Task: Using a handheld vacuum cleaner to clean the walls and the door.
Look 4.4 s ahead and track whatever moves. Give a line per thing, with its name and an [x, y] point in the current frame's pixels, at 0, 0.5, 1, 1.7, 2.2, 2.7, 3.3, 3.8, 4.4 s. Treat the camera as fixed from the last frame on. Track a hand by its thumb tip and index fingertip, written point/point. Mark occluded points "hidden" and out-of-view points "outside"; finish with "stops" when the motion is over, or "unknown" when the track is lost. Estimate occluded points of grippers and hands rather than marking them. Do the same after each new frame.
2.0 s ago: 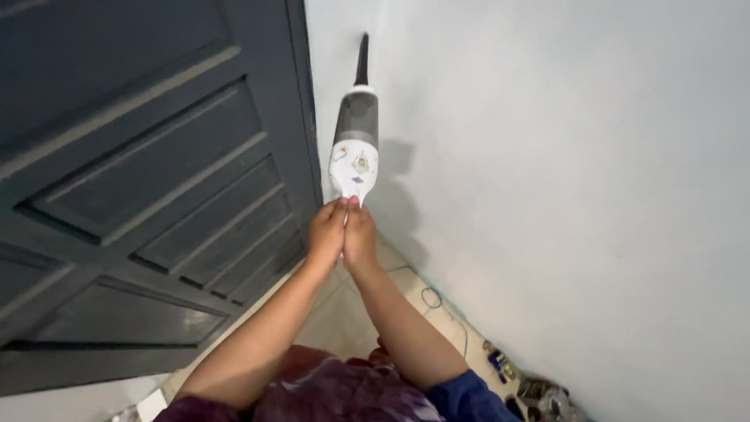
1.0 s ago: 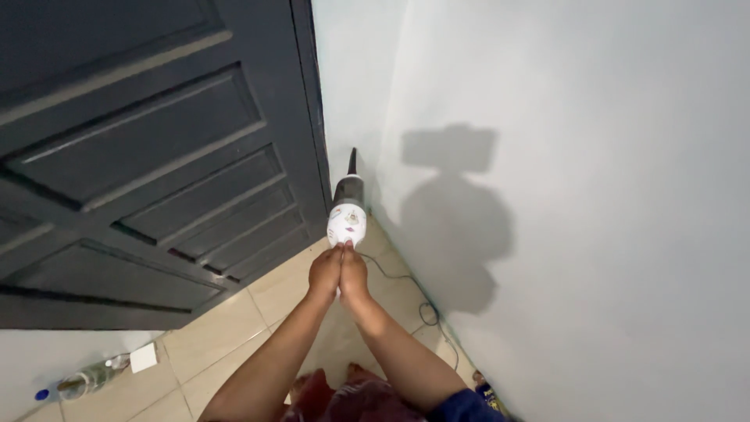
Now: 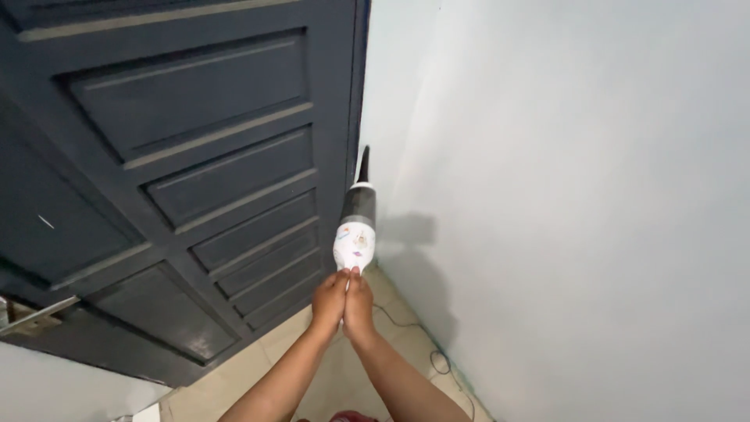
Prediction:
white and grey handheld vacuum cleaner: [357, 222] [346, 233] [360, 210] [348, 248] [345, 242] [336, 231] [270, 280] [269, 260] [244, 275]
left hand: [347, 272]/[351, 273] [338, 273]/[344, 280] [348, 258]/[352, 260] [344, 295]/[350, 300] [345, 287]/[349, 295] [334, 282]/[340, 288] [265, 319]/[274, 324] [261, 310]/[273, 317] [234, 326]/[247, 331]
right hand: [358, 269]/[343, 278] [348, 271]/[331, 277] [360, 257]/[341, 261] [357, 291]/[338, 297] [356, 284]/[338, 287] [344, 277]/[328, 284] [277, 312]/[259, 322] [271, 307]/[255, 314] [244, 323]/[230, 334]

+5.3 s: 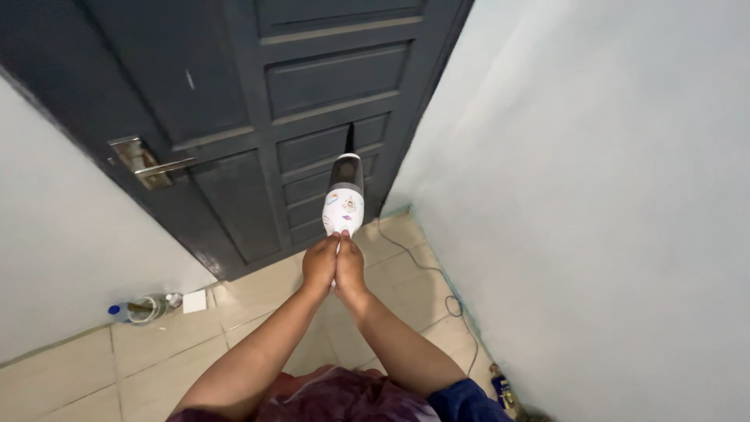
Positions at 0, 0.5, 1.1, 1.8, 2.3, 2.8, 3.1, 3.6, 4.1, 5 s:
white and grey handheld vacuum cleaner: [345, 191] [363, 188] [362, 194] [358, 198] [348, 205] [327, 217] [316, 219] [316, 229] [321, 221] [359, 213]
left hand: [336, 235]/[343, 240] [356, 232]/[361, 237] [356, 234]/[362, 240] [351, 233]/[356, 239] [341, 242]/[346, 247] [317, 256]/[324, 260] [312, 258]/[320, 263] [322, 270]/[332, 274] [331, 262]/[340, 266] [386, 257]/[394, 256]
right hand: [347, 232]/[330, 236] [367, 229]/[350, 232] [367, 230]/[351, 234] [360, 229]/[345, 235] [350, 238]/[335, 244] [327, 251]/[312, 258] [321, 252]/[304, 260] [328, 261]/[315, 272] [338, 251]/[324, 261] [391, 245]/[378, 258]

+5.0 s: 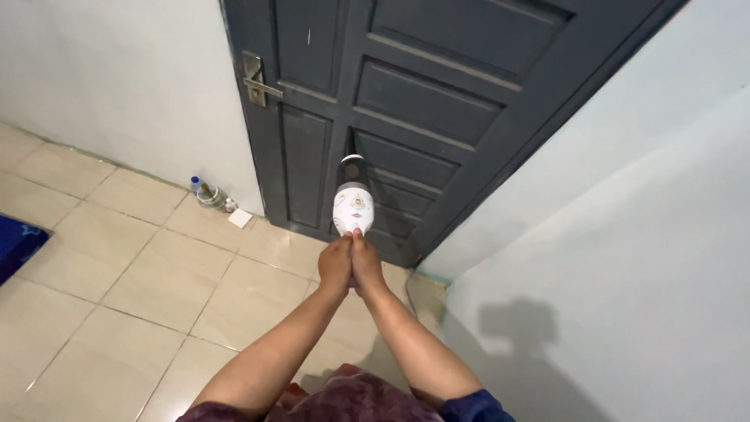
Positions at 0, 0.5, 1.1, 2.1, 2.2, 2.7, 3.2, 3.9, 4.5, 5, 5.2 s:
white and grey handheld vacuum cleaner: [353, 191] [369, 207] [372, 214] [375, 211] [374, 208] [385, 201] [396, 190] [394, 194] [381, 187] [380, 191] [380, 194]
left hand: [349, 237]/[358, 245] [359, 249]/[369, 258] [354, 254]/[362, 261] [353, 251]/[361, 258] [352, 248]/[360, 254] [359, 242]/[367, 249] [364, 236]/[371, 241] [371, 237]/[379, 241] [363, 232]/[373, 242] [363, 237]/[371, 241] [363, 239]/[372, 244]
right hand: [360, 232]/[346, 239] [371, 246]/[358, 252] [368, 253]/[354, 254] [365, 253]/[351, 254] [364, 250]/[349, 253] [370, 242]/[356, 243] [375, 234]/[360, 241] [382, 235]/[366, 243] [375, 229]/[359, 237] [375, 234]/[359, 243] [376, 236]/[361, 243]

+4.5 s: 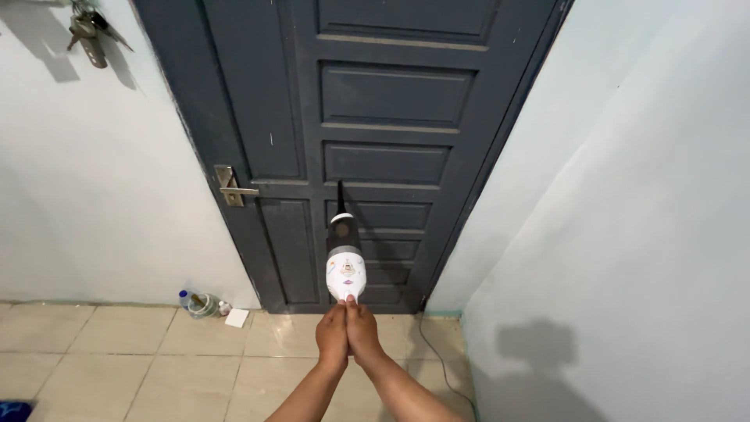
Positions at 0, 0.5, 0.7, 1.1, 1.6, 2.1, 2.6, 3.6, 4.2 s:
white and grey handheld vacuum cleaner: [345, 253] [345, 257] [345, 261] [350, 262] [354, 266] [357, 276] [354, 268] [334, 257] [327, 254]
left hand: [341, 303]/[353, 309] [341, 308]/[352, 308] [343, 310]/[354, 311] [347, 312]/[358, 315] [346, 318]/[356, 320] [346, 329]/[357, 330] [341, 326]/[352, 326] [326, 313]/[337, 313] [322, 311]/[332, 311]
right hand: [351, 296]/[339, 309] [351, 301]/[340, 314] [353, 303]/[343, 314] [358, 306]/[347, 317] [355, 312]/[345, 323] [357, 324]/[346, 332] [351, 323]/[341, 329] [336, 309]/[325, 316] [335, 306]/[325, 315]

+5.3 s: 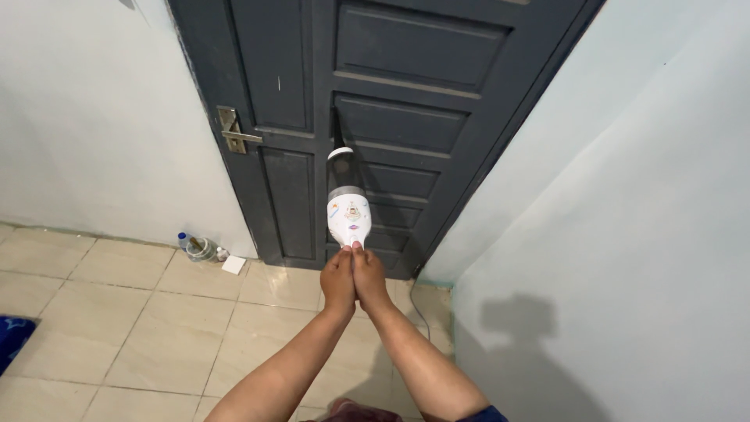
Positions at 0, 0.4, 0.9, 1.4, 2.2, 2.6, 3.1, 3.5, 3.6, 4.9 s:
white and grey handheld vacuum cleaner: [347, 196] [343, 204] [343, 210] [333, 219] [304, 211] [275, 211] [269, 222] [275, 224] [281, 224] [361, 236]
left hand: [346, 249]/[356, 249] [343, 254]/[354, 255] [342, 259]/[352, 260] [331, 268]/[340, 268] [299, 261]/[308, 260] [277, 261]/[288, 260] [274, 270]/[285, 269] [279, 268]/[292, 270] [284, 267]/[296, 268] [361, 278]/[369, 285]
right hand: [356, 243]/[346, 253] [354, 248]/[344, 261] [351, 253]/[343, 267] [342, 263]/[333, 275] [310, 254]/[301, 265] [288, 254]/[280, 267] [284, 262]/[278, 276] [288, 261]/[284, 273] [293, 260]/[288, 273] [370, 273]/[360, 282]

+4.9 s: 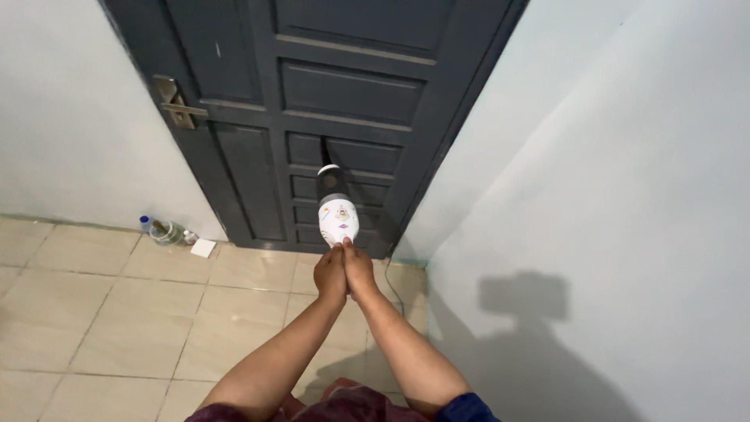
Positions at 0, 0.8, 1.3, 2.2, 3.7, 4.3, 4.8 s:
white and grey handheld vacuum cleaner: [336, 203] [375, 211] [388, 210] [390, 224] [384, 231] [354, 231] [333, 228]
left hand: [338, 244]/[346, 251] [371, 256]/[379, 262] [383, 255]/[390, 261] [384, 266]/[390, 269] [375, 267]/[381, 274] [347, 267]/[354, 274] [326, 265]/[334, 273]
right hand: [347, 238]/[337, 249] [382, 252]/[369, 259] [393, 251]/[381, 257] [393, 262]/[381, 267] [384, 264]/[372, 273] [357, 264]/[345, 273] [335, 261]/[324, 270]

